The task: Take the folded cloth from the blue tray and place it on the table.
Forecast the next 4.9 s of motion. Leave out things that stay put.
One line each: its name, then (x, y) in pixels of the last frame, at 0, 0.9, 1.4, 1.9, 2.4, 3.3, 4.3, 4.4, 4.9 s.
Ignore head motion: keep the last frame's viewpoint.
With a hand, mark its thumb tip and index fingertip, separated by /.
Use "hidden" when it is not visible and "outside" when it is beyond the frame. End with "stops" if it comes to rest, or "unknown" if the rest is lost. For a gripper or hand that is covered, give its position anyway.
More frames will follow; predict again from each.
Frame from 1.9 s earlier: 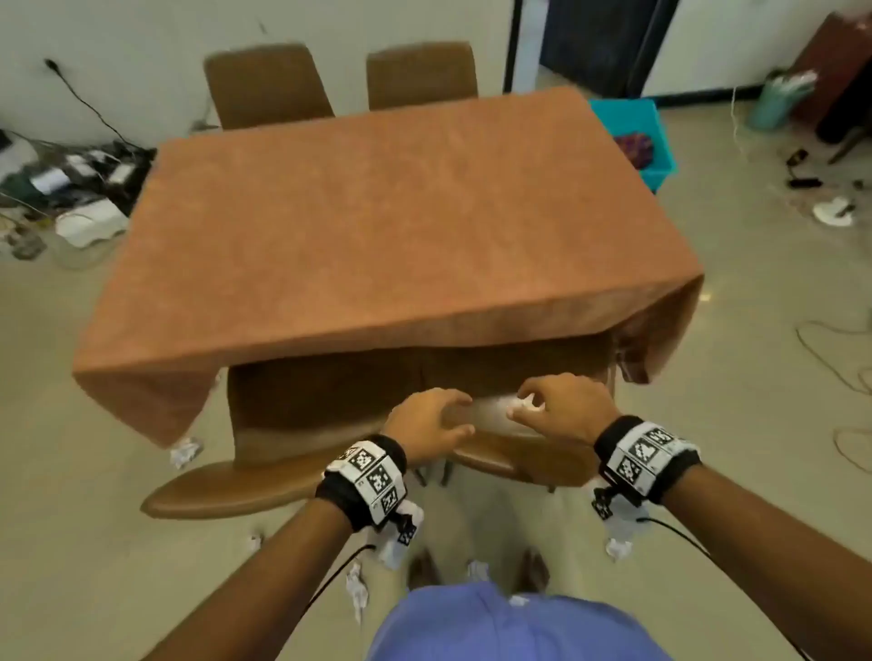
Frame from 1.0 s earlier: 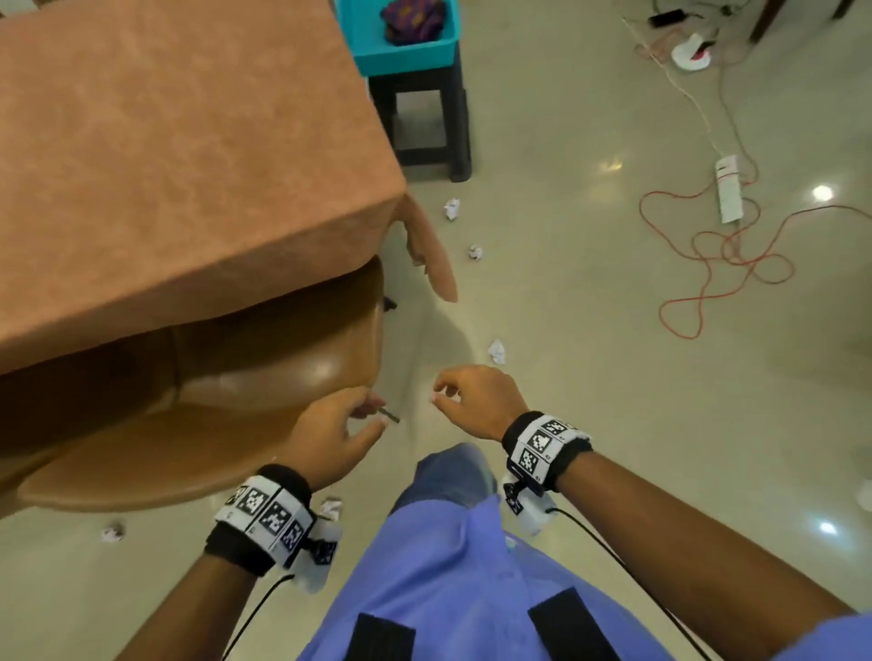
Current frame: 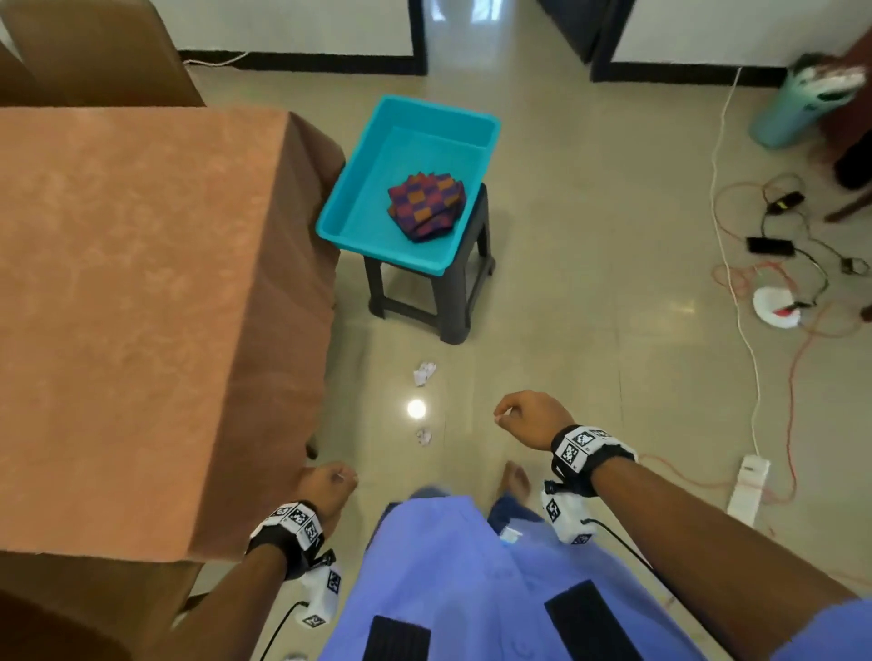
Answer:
stack of folded checkered cloths: (426, 204) (414, 200) (416, 213) (418, 183) (419, 326) outside outside outside outside
left hand: (359, 481)/(355, 488) (394, 253)/(396, 235) (396, 253)/(397, 252) (372, 257)/(377, 255) (375, 492)/(378, 480) outside outside outside outside
right hand: (498, 419)/(495, 423) (423, 189)/(409, 169) (426, 199)/(427, 195) (428, 170)/(427, 166) (430, 322)/(417, 306) outside outside outside outside

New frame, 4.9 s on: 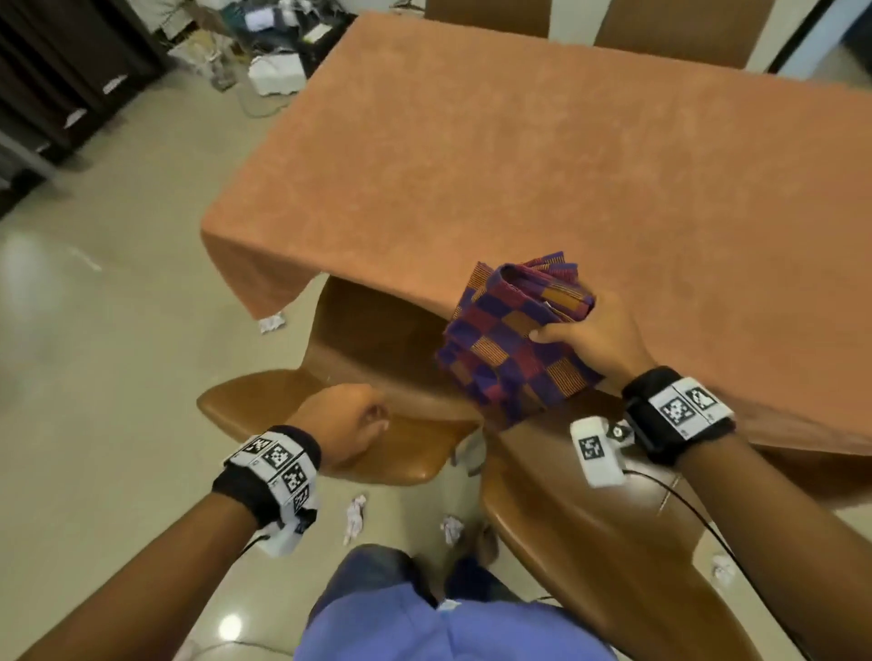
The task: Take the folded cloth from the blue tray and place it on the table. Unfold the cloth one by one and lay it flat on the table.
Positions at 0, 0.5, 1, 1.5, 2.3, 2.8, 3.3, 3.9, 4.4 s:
stack of folded checkered cloths: (515, 337) (550, 104) (581, 80) (562, 128) (574, 137) stops
purple checkered cloth: hidden hidden hidden hidden (490, 112) (421, 181) (418, 176) (382, 201) (342, 54)
left hand: (386, 423)/(386, 418) (450, 227)/(455, 207) (471, 210)/(483, 179) (469, 213)/(484, 181) (444, 199)/(446, 170) (412, 194)/(410, 180) (409, 141)/(410, 151) (341, 149)/(348, 158) (290, 27)/(297, 19)
right hand: (531, 337)/(539, 298) (564, 99)/(578, 85) (581, 75)/(596, 81) (538, 123)/(564, 119) (492, 109)/(495, 120) (420, 170)/(411, 162) (409, 163)/(415, 146) (406, 144)/(411, 158) (363, 13)/(372, 34)

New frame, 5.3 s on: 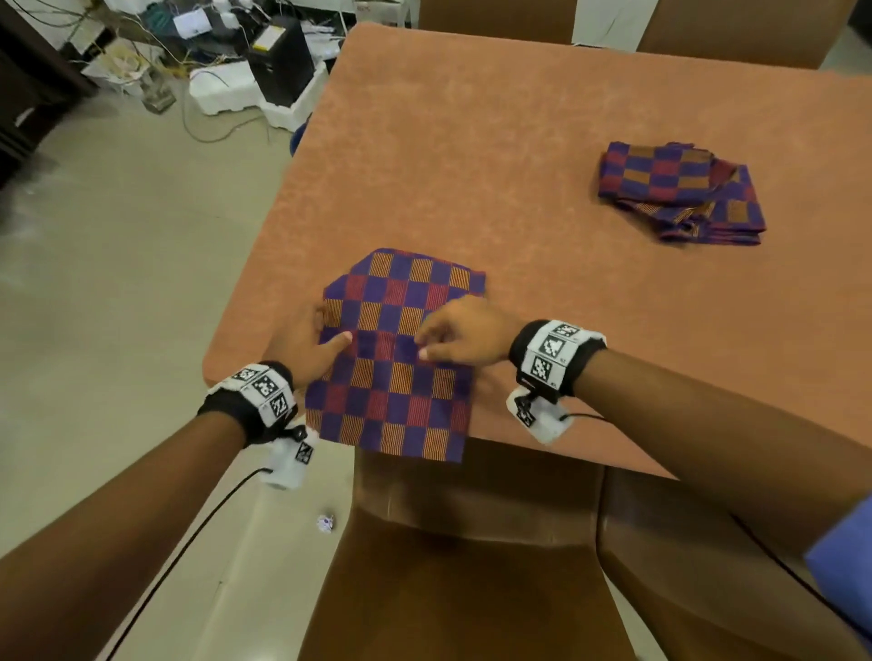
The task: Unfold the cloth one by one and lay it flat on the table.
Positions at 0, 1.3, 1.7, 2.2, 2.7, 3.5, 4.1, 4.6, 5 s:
purple checkered cloth: (396, 354) (379, 316) (379, 271) (361, 267) (365, 265) (539, 307) (534, 304) (498, 308) (474, 315)
left hand: (349, 333)/(333, 310) (329, 242)/(345, 207) (367, 232)/(330, 175) (425, 354)/(417, 314) (395, 312)/(393, 307) (450, 320)/(415, 298) (454, 271)/(466, 265) (395, 295)/(388, 275) (331, 322)/(335, 276)
right hand: (418, 354)/(419, 345) (434, 249)/(425, 236) (444, 220)/(439, 197) (420, 262)/(410, 241) (425, 260)/(417, 252) (650, 323)/(648, 311) (532, 322)/(525, 292) (502, 367)/(504, 310) (481, 377)/(484, 321)

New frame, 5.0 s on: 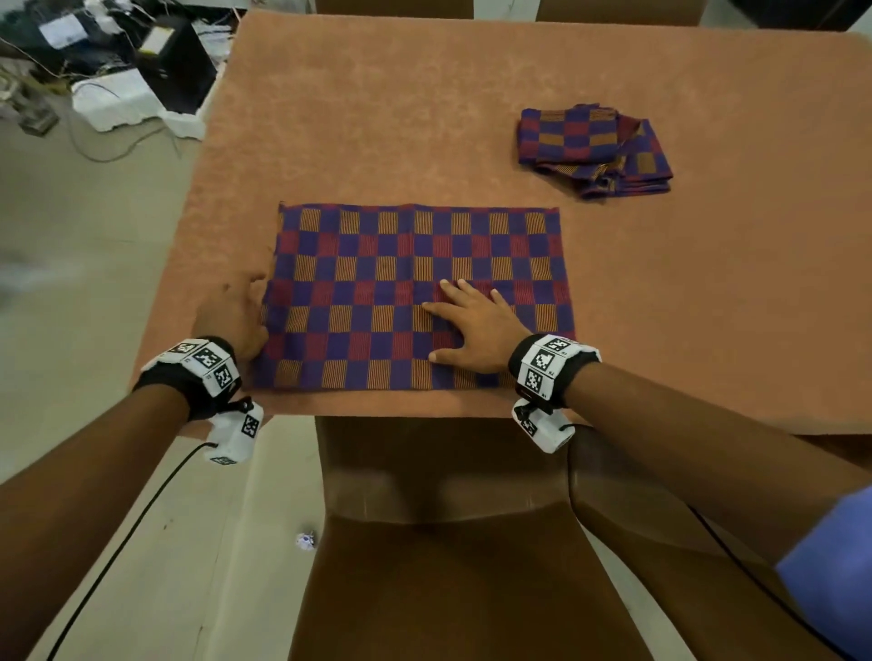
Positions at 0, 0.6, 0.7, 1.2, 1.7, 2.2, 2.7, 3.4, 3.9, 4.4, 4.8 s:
purple checkered cloth: hidden hidden hidden hidden (581, 122) (701, 244) (704, 282) (758, 296) (743, 311) (806, 312) (834, 188)
left hand: (266, 326)/(263, 278) (319, 292)/(306, 259) (351, 301)/(340, 263) (527, 316)/(520, 255) (522, 316)/(515, 255) (530, 317)/(532, 267) (675, 304)/(659, 292) (737, 277)/(703, 242) (749, 378)/(729, 363) (789, 303)/(775, 287) (763, 175)/(745, 162)
right hand: (431, 356)/(425, 300) (465, 334)/(461, 286) (475, 332)/(469, 289) (590, 185)/(583, 167) (625, 109)/(616, 113) (749, 264)/(732, 267) (736, 300)/(731, 284) (812, 273)/(811, 245) (772, 343)/(764, 335) (845, 273)/(824, 271) outside

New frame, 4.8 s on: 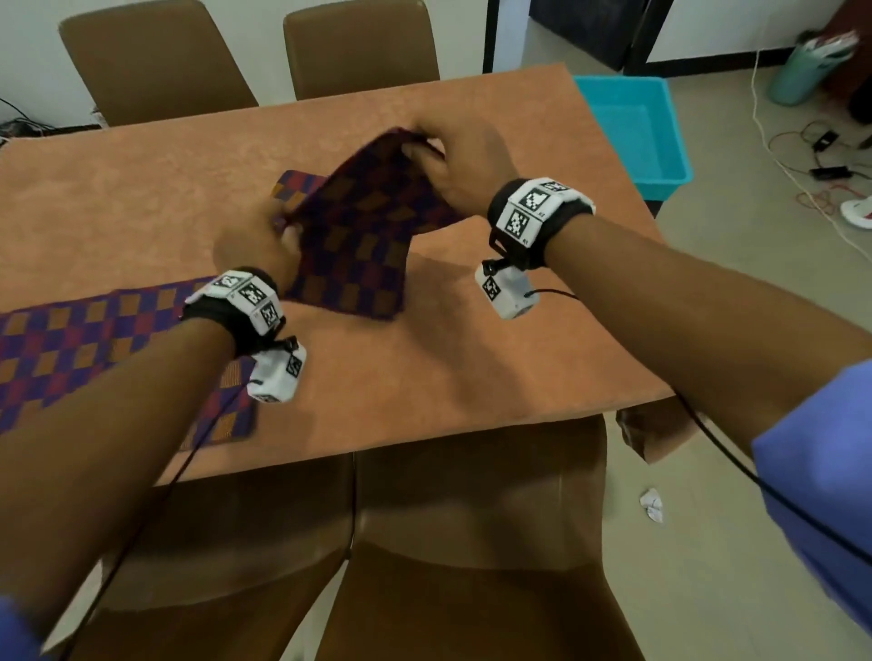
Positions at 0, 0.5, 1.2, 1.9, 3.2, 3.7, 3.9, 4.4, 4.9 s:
purple checkered cloth: (362, 225) (373, 335) (378, 336) (526, 290) (488, 309) (472, 313) (470, 316) (478, 311) (477, 305)
left hand: (297, 225)/(294, 215) (282, 340)/(289, 317) (329, 373)/(314, 339) (476, 401)/(465, 344) (376, 347)/(373, 327) (371, 305)/(373, 286) (363, 288)/(372, 276) (400, 311)/(390, 261) (394, 361)/(393, 329)
right hand: (410, 141)/(413, 148) (367, 415)/(359, 410) (414, 297)/(429, 300) (616, 273)/(624, 252) (497, 377)/(502, 345) (603, 288)/(605, 274) (617, 287)/(602, 286) (617, 296)/(614, 273) (573, 305)/(585, 289)

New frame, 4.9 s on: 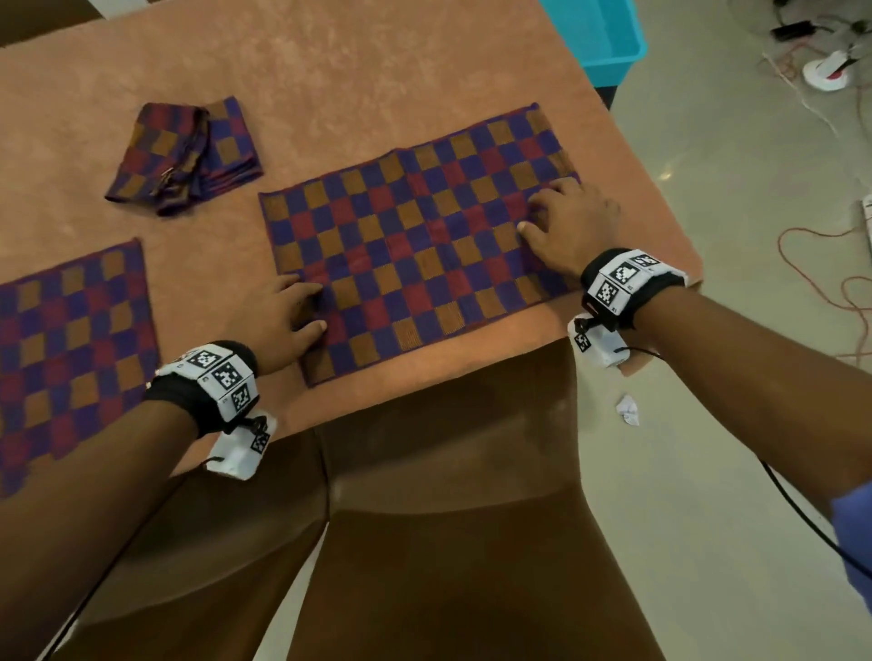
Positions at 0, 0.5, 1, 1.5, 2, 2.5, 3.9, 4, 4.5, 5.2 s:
purple checkered cloth: (425, 240) (498, 216) (498, 216) (498, 216) (498, 216) (498, 216) hidden hidden hidden hidden
purple checkered cloth: hidden hidden (128, 159) (127, 156) outside outside outside outside outside outside
left hand: (321, 326)/(316, 287) (88, 418)/(74, 367) (88, 440)/(89, 379) (90, 436)/(90, 379) outside outside outside outside outside outside
right hand: (521, 225)/(534, 204) (194, 259)/(186, 233) (156, 210)/(160, 177) (119, 166)/(147, 166) outside outside outside outside outside outside

